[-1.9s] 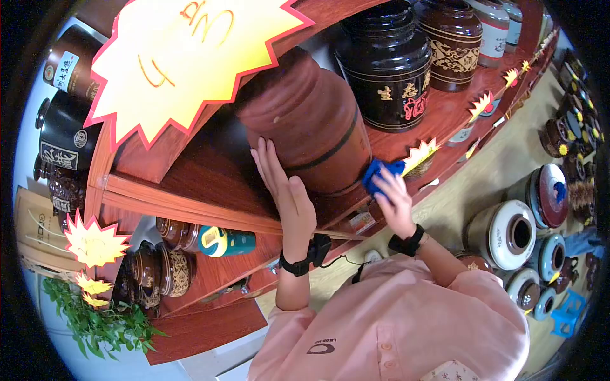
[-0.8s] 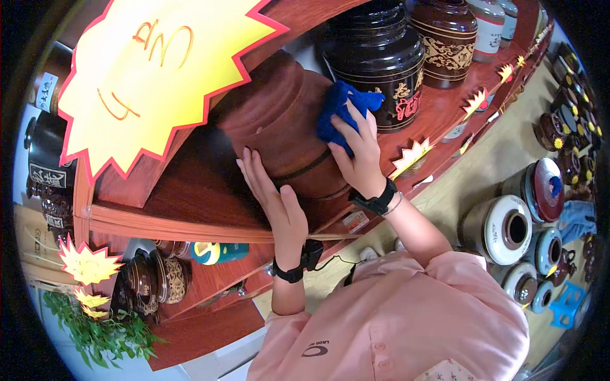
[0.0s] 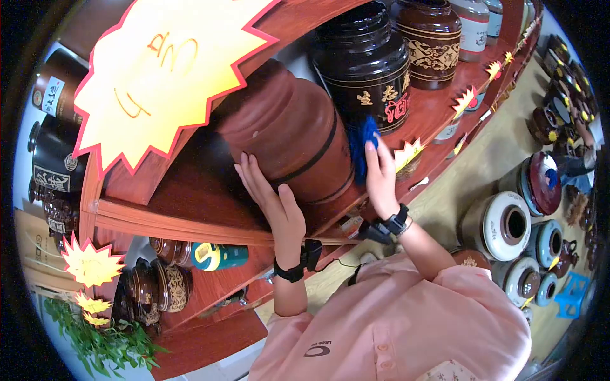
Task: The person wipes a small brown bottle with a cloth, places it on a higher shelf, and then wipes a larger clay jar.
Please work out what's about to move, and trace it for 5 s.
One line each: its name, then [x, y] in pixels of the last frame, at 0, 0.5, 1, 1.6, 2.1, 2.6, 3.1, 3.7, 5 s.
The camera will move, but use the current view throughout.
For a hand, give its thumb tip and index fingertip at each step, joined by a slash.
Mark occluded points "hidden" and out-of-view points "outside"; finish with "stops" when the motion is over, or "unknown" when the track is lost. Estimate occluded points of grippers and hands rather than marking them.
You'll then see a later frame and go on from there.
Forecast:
blue cloth: [364, 146] [315, 97] [336, 105] [359, 149] [323, 117] [351, 178] [361, 136] [323, 219] [409, 141]
right hand: [367, 145]/[366, 130] [307, 116]/[307, 89] [332, 117]/[336, 98] [364, 141]/[356, 139] [313, 153]/[310, 127] [345, 206]/[346, 194] [357, 144]/[356, 134] [322, 240]/[320, 226] [423, 132]/[425, 126]

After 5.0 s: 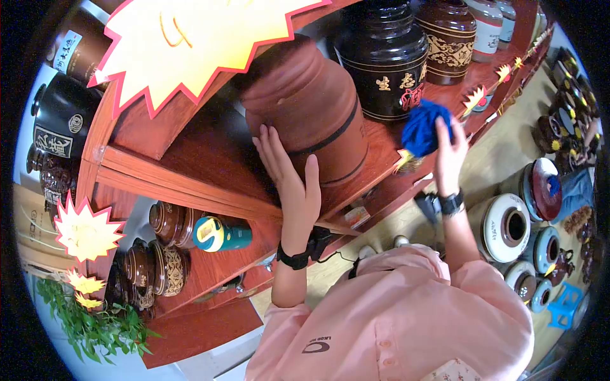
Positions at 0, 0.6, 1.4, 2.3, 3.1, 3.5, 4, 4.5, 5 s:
blue cloth: [424, 129] [438, 99] [438, 99] [438, 99] [438, 99] [438, 99] [438, 99] [432, 94] [440, 86]
large reddish-brown clay jar: [306, 111] [306, 111] [304, 116] [308, 112] [296, 119] [299, 116] [304, 113] stops
left hand: [311, 155]/[270, 127] [320, 161]/[272, 140] [333, 174]/[288, 165] [352, 187]/[311, 168] [333, 180]/[287, 172] [334, 175]/[285, 170] [342, 170]/[292, 163] [298, 160]/[272, 133] [288, 160]/[273, 128]
right hand: [438, 121]/[439, 115] [409, 119]/[404, 110] [366, 103]/[347, 104] [372, 112]/[360, 105] [358, 99]/[344, 100] [365, 110]/[350, 107] [365, 100]/[348, 99] [430, 99]/[437, 77] [446, 93]/[448, 84]

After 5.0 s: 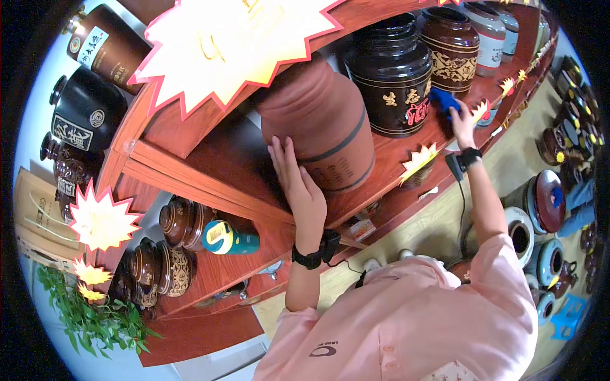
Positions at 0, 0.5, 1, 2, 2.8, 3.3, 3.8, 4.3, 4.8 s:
blue cloth: [445, 101] [321, 119] [311, 138] [364, 187] [343, 136] [363, 191] [365, 106] [362, 117] [375, 177]
left hand: [300, 168]/[287, 137] [300, 171]/[282, 139] [294, 172]/[282, 144] [312, 162]/[295, 135] [315, 163]/[295, 135] [317, 160]/[295, 135] [318, 161]/[296, 134] [323, 159]/[295, 133] [325, 158]/[296, 134]
right hand: [450, 107]/[453, 99] [348, 150]/[331, 126] [323, 165]/[304, 153] [374, 197]/[361, 176] [346, 167]/[341, 154] [369, 212]/[363, 206] [365, 132]/[359, 103] [355, 142]/[355, 114] [374, 187]/[377, 169]

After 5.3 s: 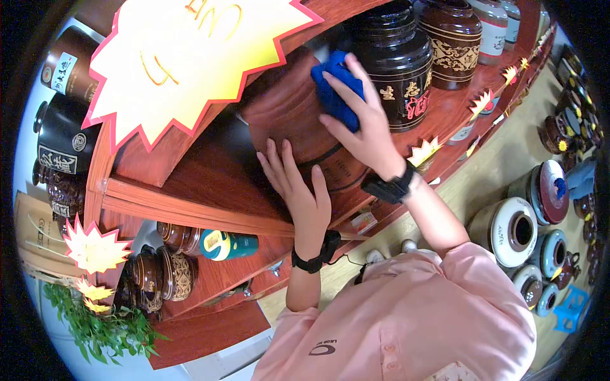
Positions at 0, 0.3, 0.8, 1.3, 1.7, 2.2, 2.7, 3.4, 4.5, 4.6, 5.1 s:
blue cloth: [337, 90] [344, 92] [353, 94] [378, 147] [377, 154] [365, 146] [381, 151] [360, 192] [343, 204] [343, 205] [314, 138]
right hand: [324, 116]/[326, 76] [332, 113]/[333, 86] [343, 113]/[346, 90] [371, 154]/[376, 141] [375, 148]/[374, 138] [357, 173]/[356, 147] [379, 158]/[381, 135] [365, 216]/[357, 200] [349, 226]/[335, 218] [351, 221]/[340, 210] [320, 176]/[297, 164]

